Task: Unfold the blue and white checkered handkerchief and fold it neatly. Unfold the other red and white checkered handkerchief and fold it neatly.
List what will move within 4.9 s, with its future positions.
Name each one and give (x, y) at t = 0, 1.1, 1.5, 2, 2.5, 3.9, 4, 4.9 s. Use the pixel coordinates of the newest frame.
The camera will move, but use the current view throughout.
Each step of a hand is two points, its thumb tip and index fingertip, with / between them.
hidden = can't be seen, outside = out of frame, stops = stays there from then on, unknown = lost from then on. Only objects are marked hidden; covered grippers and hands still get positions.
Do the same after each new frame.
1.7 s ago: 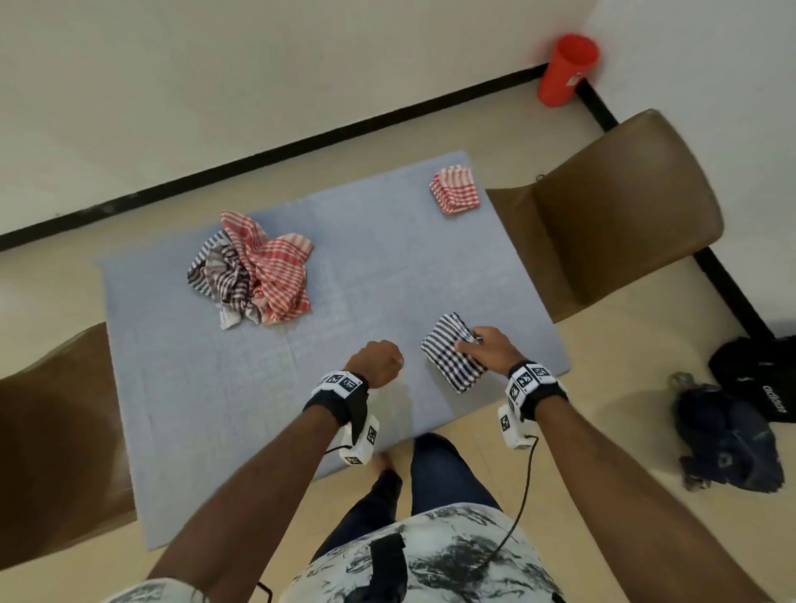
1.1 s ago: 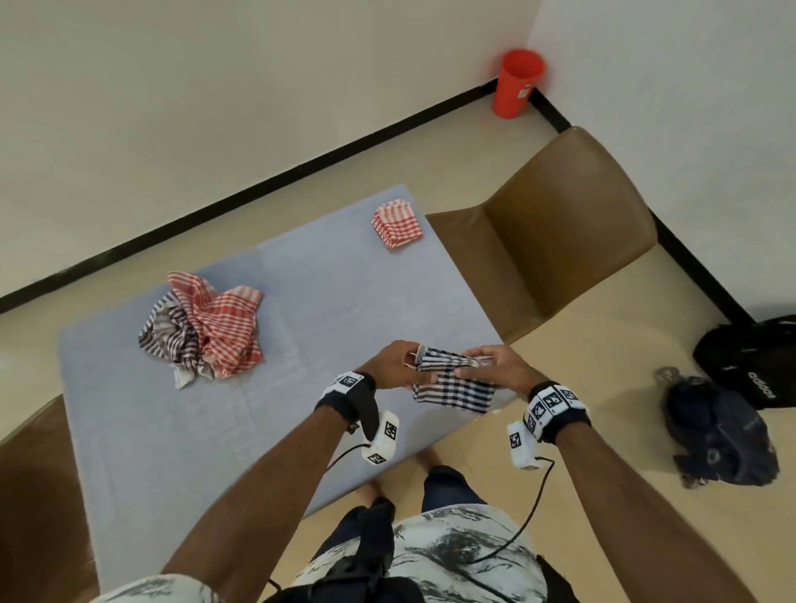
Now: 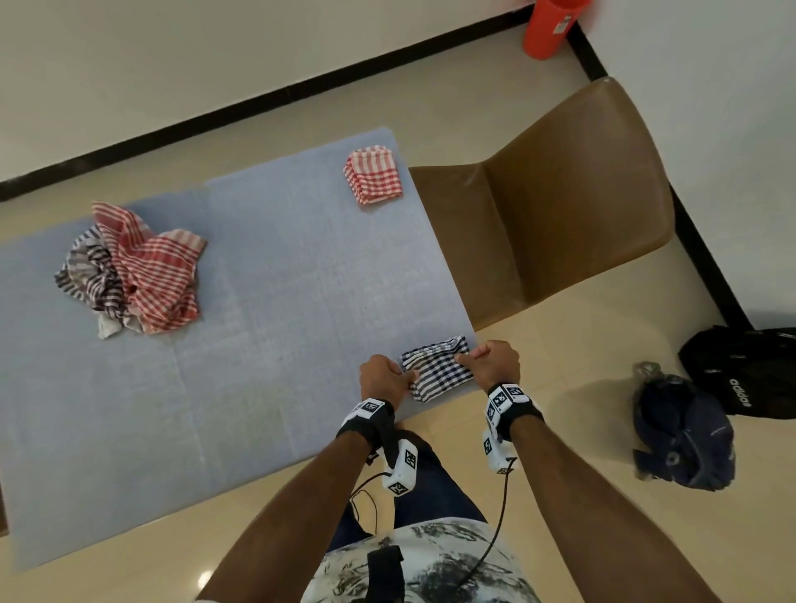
blue and white checkered handkerchief: (438, 369) (417, 383) stops
red and white checkered handkerchief: (154, 271) (154, 271) (154, 271) (121, 260) (99, 290) (157, 330) (146, 301) (177, 270)
left hand: (417, 376)/(403, 383) (179, 394)/(161, 389) (160, 335)/(138, 298) (100, 287)/(102, 291) (21, 341)/(4, 300) outside outside outside
right hand: (455, 355)/(471, 360) (259, 352)/(261, 334) (208, 338)/(215, 326) (123, 305)/(126, 282) outside (296, 256)/(275, 248) (302, 236)/(288, 236) (313, 156)/(319, 176)

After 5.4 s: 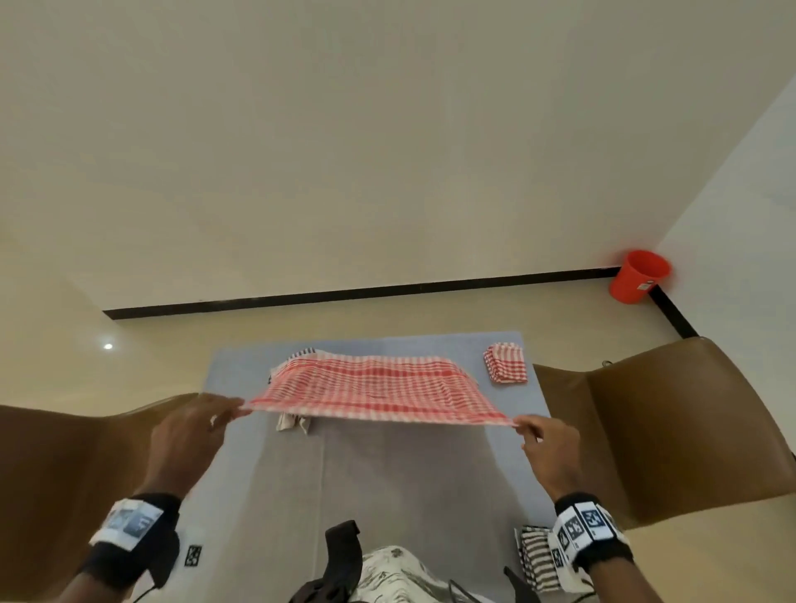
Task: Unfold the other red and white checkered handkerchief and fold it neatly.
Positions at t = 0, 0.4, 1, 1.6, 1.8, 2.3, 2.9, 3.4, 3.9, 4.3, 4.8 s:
red and white checkered handkerchief: (379, 388) (393, 456) (389, 491) stops
left hand: (231, 421)/(239, 406) (255, 542)/(279, 533) (239, 595)/(249, 592) outside/(238, 596) (238, 600)/(249, 593) (305, 555)/(310, 542) (325, 553)/(329, 536) (342, 509)/(330, 465) (359, 532)/(344, 457) (351, 528)/(333, 457) (283, 534)/(247, 492)
right hand: (520, 431)/(515, 420) (514, 512)/(508, 514) (522, 552)/(526, 547) (516, 550)/(523, 557) (519, 561)/(528, 572) (386, 550)/(389, 552) (466, 488)/(448, 494) (424, 465)/(434, 449) (452, 461)/(475, 436) (381, 482)/(392, 446) (504, 521)/(529, 495)

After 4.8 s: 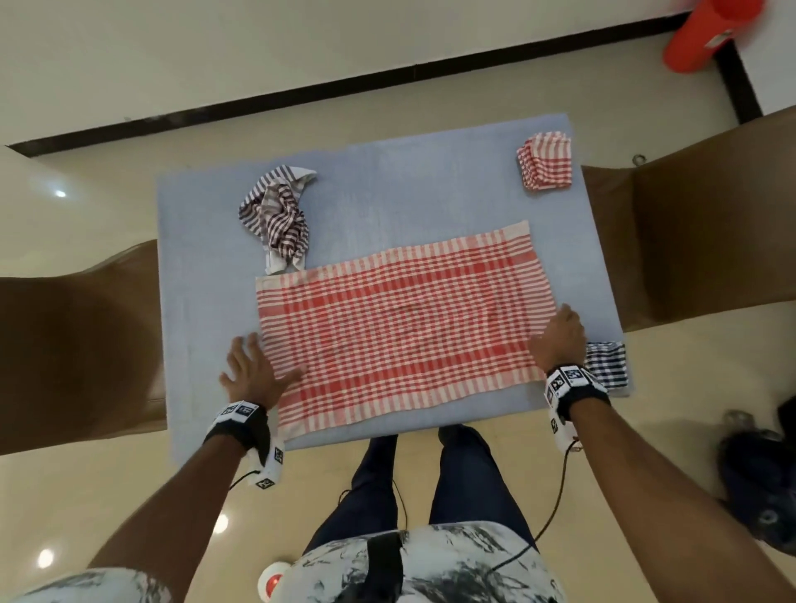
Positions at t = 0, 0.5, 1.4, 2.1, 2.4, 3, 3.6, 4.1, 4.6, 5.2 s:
red and white checkered handkerchief: (407, 327) (407, 328) (407, 331) (392, 329) (373, 333) (339, 336) (332, 333) (350, 317) (394, 326) (405, 264)
left hand: (304, 374)/(253, 340) (298, 407)/(273, 404) (285, 445)/(286, 445) (281, 424)/(288, 422) (278, 428)/(281, 426) (290, 427)/(283, 423) (309, 412)/(293, 391) (344, 368)/(337, 348) (396, 334)/(397, 315) (334, 246)/(329, 209)
right hand: (536, 340)/(564, 314) (539, 347)/(555, 343) (551, 371)/(544, 383) (480, 346)/(485, 338) (390, 351)/(390, 345) (287, 421)/(285, 410) (300, 419)/(296, 401) (357, 350)/(355, 347) (401, 319)/(396, 315) (477, 266)/(467, 256)

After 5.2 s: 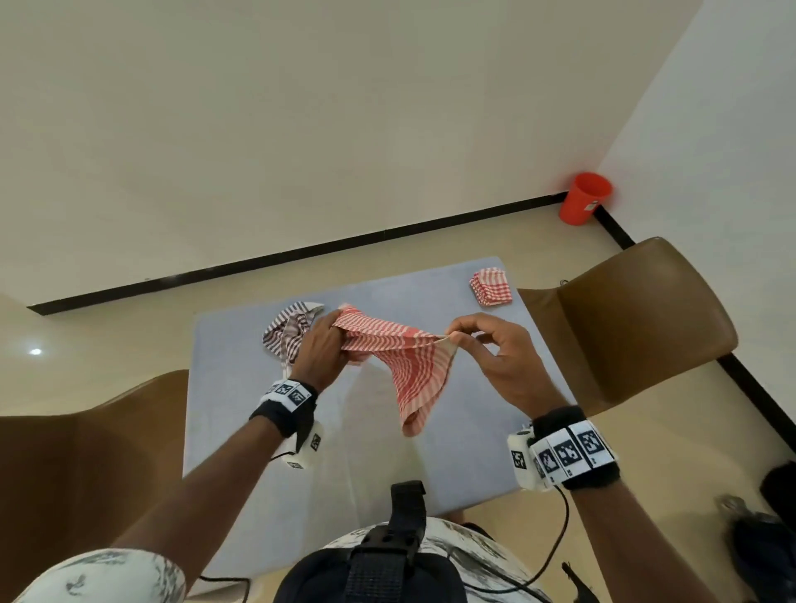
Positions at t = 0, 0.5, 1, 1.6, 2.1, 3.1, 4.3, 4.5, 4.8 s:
red and white checkered handkerchief: (404, 356) (401, 359) (382, 371) (397, 379) (425, 365) (415, 338) (416, 414) stops
left hand: (351, 349)/(347, 324) (325, 353)/(336, 342) (300, 347)/(299, 340) (313, 364)/(321, 349) (337, 360)/(332, 357) (334, 378)/(333, 379) (413, 430)/(395, 408) (414, 440)/(395, 411) (413, 446)/(392, 415)
right hand: (455, 336)/(449, 332) (501, 327)/(496, 326) (498, 345)/(495, 342) (501, 343)/(497, 340) (524, 331)/(522, 326) (508, 347)/(506, 345) (424, 416)/(429, 396) (410, 443)/(417, 411) (461, 439)/(464, 404)

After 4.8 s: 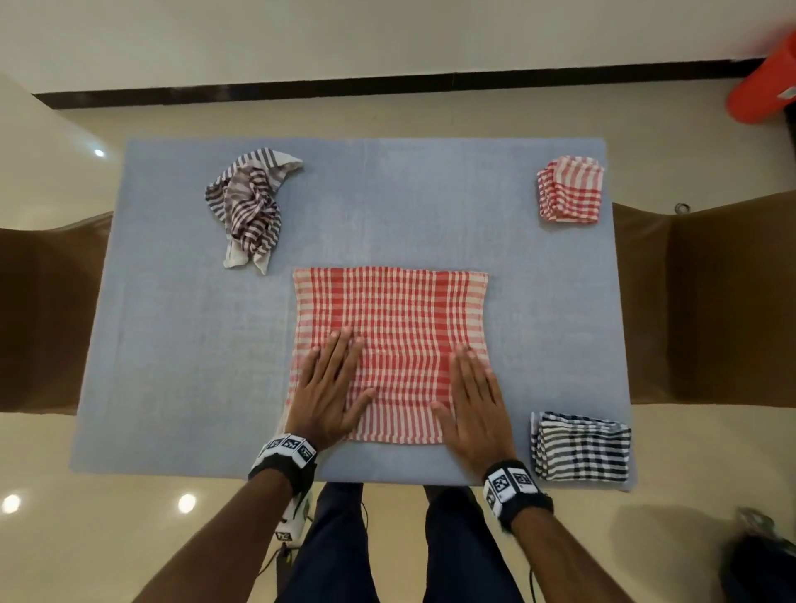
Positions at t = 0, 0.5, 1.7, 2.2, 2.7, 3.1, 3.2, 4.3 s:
red and white checkered handkerchief: (389, 353) (389, 353) (389, 353) (389, 353) (389, 353) (383, 354) (384, 354) (390, 327)
left hand: (371, 392)/(355, 344) (368, 392)/(354, 345) (325, 304)/(308, 266) (324, 303)/(308, 266) (326, 303)/(309, 265) (302, 275)/(297, 267) (299, 269)/(293, 269) (285, 335)/(288, 331)
right hand: (438, 403)/(459, 359) (375, 346)/(397, 304) (389, 336)/(421, 290) (463, 311)/(498, 270) (463, 361)/(475, 349) (470, 297)/(476, 274) (478, 283)/(473, 266) (487, 343)/(490, 346)

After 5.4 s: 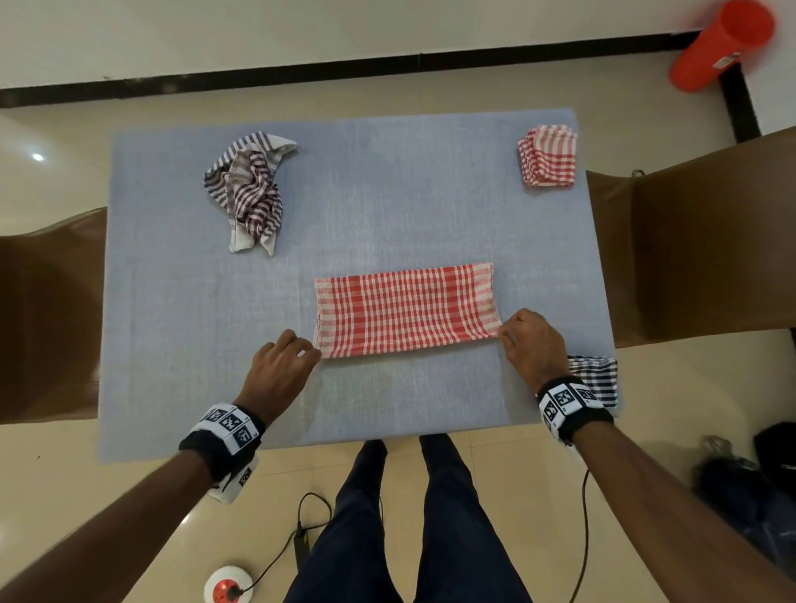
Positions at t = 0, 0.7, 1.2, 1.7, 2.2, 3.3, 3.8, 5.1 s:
red and white checkered handkerchief: (407, 311) (412, 299) (412, 299) (412, 299) (412, 299) (376, 299) (360, 301) (342, 309)
left hand: (301, 376)/(306, 359) (395, 324)/(383, 281) (390, 327)/(379, 281) (389, 328)/(370, 277) (340, 302)/(315, 265) (451, 273)/(424, 282) (341, 275)/(332, 280) (314, 281)/(310, 281)
right hand: (503, 339)/(506, 337) (380, 330)/(400, 287) (459, 287)/(496, 248) (473, 291)/(491, 255) (470, 279)/(475, 265) (418, 316)/(419, 302) (348, 337)/(345, 328) (307, 351)/(309, 357)

